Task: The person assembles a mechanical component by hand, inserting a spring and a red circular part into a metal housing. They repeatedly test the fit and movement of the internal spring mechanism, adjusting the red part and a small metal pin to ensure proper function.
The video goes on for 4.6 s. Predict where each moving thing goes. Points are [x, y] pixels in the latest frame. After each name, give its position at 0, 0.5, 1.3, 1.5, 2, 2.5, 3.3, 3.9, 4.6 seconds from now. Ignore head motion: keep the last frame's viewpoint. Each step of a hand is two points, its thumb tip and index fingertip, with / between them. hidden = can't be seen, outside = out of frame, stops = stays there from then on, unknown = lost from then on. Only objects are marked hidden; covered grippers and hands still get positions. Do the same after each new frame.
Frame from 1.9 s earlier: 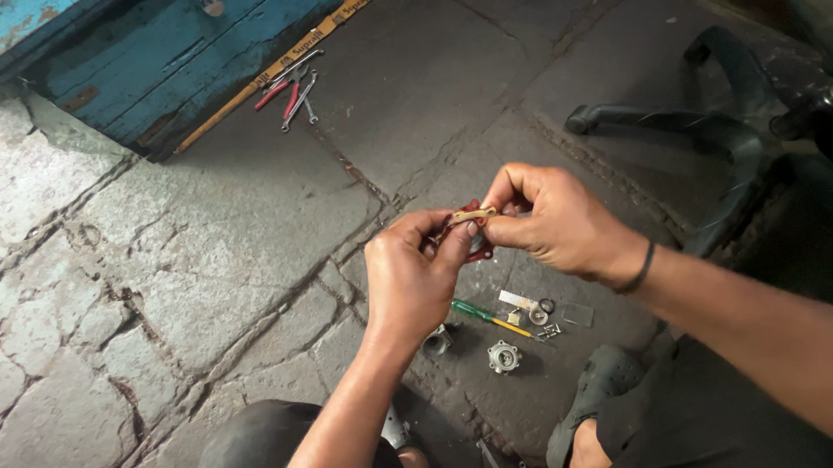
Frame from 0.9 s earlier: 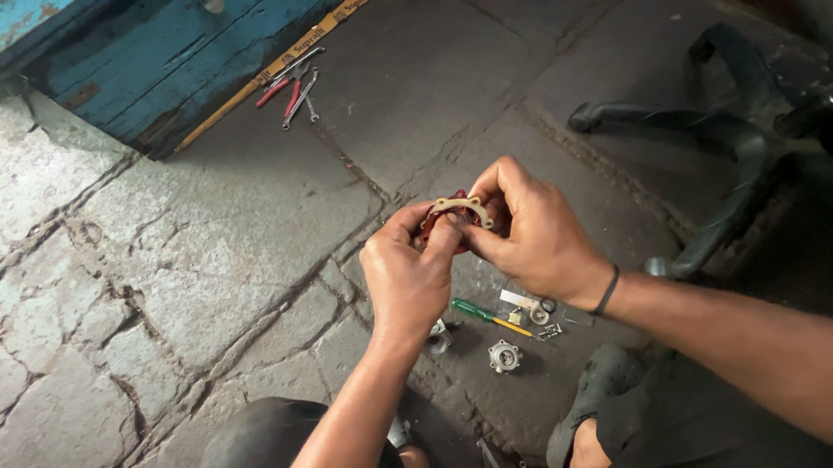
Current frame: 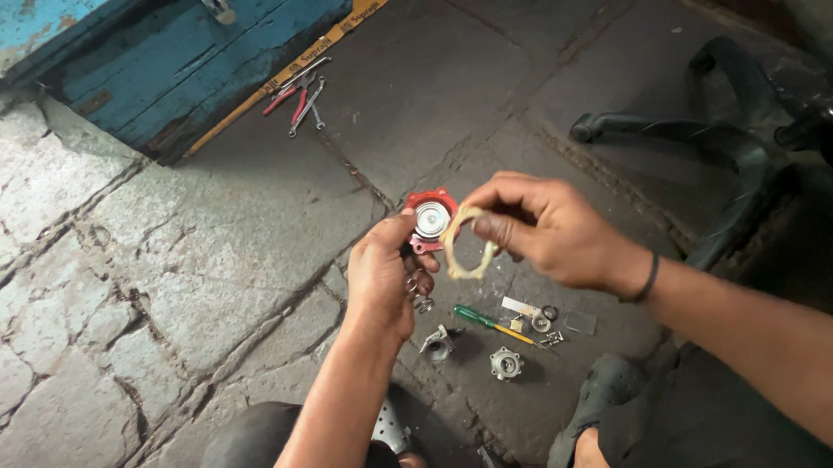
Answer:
red diaphragm with metal pin: [431, 220] [431, 212] [470, 223] [471, 223] [461, 213] [460, 218] [471, 207] [466, 219] [468, 221]
cream plastic spacer ring: [470, 242] [512, 206] [479, 220] [476, 222] [463, 212] [465, 217] [485, 201] [472, 217] [472, 221]
metal coil spring: [419, 295] [410, 293] hidden hidden hidden hidden [423, 309] [438, 312] [442, 306]
left hand: [407, 212]/[422, 222] [395, 210]/[415, 211] [439, 226]/[458, 217] [452, 227]/[466, 215] [447, 230]/[454, 216] [455, 241]/[452, 224] [431, 219]/[431, 211] [461, 229]/[458, 213] [449, 223]/[458, 210]
right hand: [474, 226]/[459, 222] [514, 189]/[490, 183] [482, 197]/[477, 189] [483, 197]/[480, 183] [473, 241]/[460, 179] [474, 245]/[449, 184] [487, 227]/[466, 170] [480, 252]/[456, 186] [470, 265]/[455, 182]

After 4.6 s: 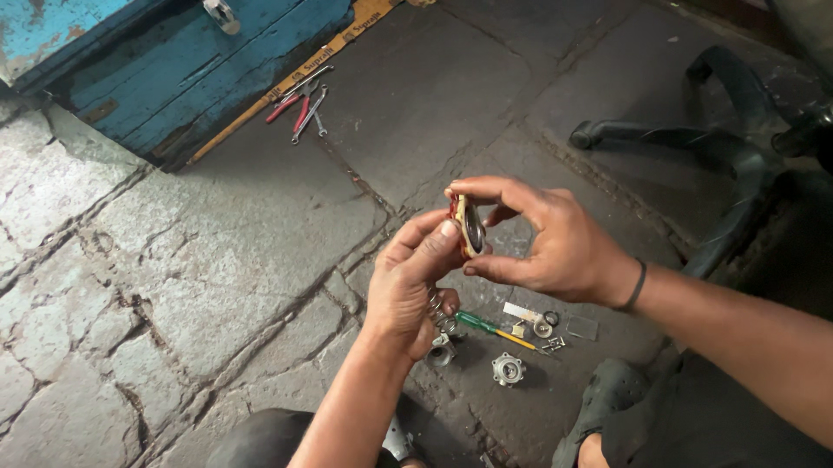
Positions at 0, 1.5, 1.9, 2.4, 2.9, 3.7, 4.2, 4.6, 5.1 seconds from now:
red diaphragm with metal pin: [466, 226] [443, 230] [435, 229] [436, 229] [443, 218] [458, 219] [464, 224] [463, 230] [460, 236]
cream plastic spacer ring: [470, 226] [442, 230] [435, 229] [436, 229] [537, 203] [521, 214] [523, 219] [513, 232] [509, 242]
metal coil spring: [440, 311] [432, 306] [433, 303] [432, 305] [429, 296] [431, 309] hidden hidden hidden
left hand: [447, 228]/[456, 215] [393, 223]/[456, 201] [378, 220]/[438, 193] [378, 221]/[446, 196] [420, 221]/[440, 202] [452, 224]/[451, 216] [450, 224]/[448, 221] [457, 235]/[447, 228] [460, 239]/[449, 233]
right hand: [468, 270]/[453, 187] [424, 278]/[452, 188] [420, 278]/[442, 183] [422, 279]/[444, 186] [559, 151]/[495, 181] [479, 236]/[466, 209] [485, 227]/[478, 230] [476, 233]/[472, 234] [474, 244]/[473, 242]

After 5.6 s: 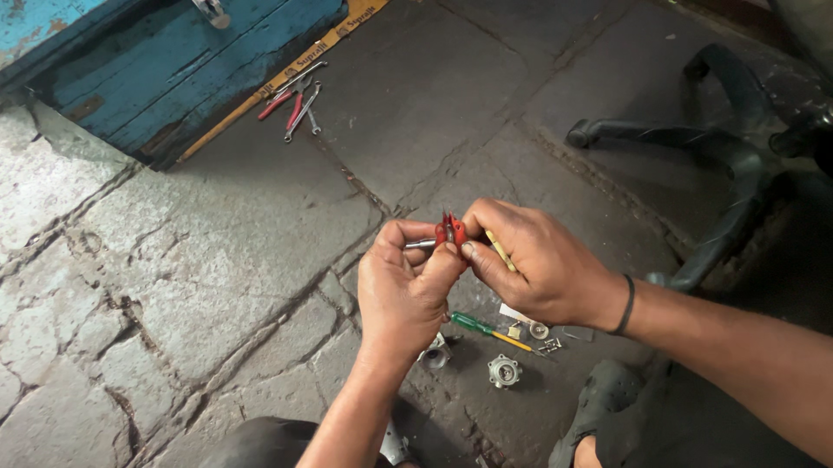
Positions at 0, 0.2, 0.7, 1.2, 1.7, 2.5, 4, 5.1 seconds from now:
cream plastic spacer ring: [500, 251] [505, 237] [508, 223] [511, 217] [513, 221] [508, 227] [518, 215] [527, 227]
left hand: [454, 245]/[442, 236] [457, 252]/[443, 230] [451, 236]/[446, 227] [446, 231]/[448, 239] [433, 223]/[435, 232] [449, 235]/[436, 242] [448, 226]/[451, 256] [442, 244]/[446, 223]
right hand: [464, 250]/[468, 244] [472, 239]/[473, 234] [467, 239]/[466, 230] [478, 226]/[473, 240] [469, 232]/[471, 239] [476, 235]/[468, 224] [473, 222]/[475, 225] [490, 214]/[489, 214]

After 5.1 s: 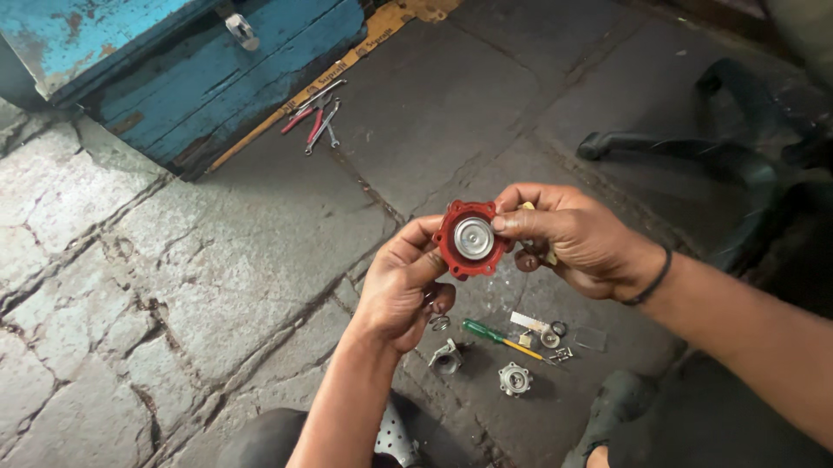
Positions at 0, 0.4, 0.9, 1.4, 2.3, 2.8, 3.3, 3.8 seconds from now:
red diaphragm with metal pin: [471, 238] [474, 228] [490, 228] [473, 247] [478, 232] [470, 232] [460, 232] [471, 203]
cream plastic spacer ring: [536, 231] [534, 243] [540, 244] [512, 233] [519, 227] [517, 220] [501, 247] [514, 217]
metal coil spring: [436, 315] [430, 312] [430, 318] [420, 290] [467, 244] [464, 244] [455, 240] [468, 222]
left hand: [454, 248]/[458, 228] [440, 233]/[451, 224] [443, 233]/[446, 233] [418, 232]/[428, 225] [465, 257]/[464, 236] [473, 255]/[473, 251] [461, 234]/[483, 249] [446, 219]/[472, 227]
right hand: [500, 219]/[499, 219] [499, 226]/[491, 230] [507, 213]/[492, 222] [492, 246]/[479, 236] [488, 226]/[474, 222] [485, 227]/[471, 232] [464, 281]/[459, 221] [480, 242]/[475, 198]

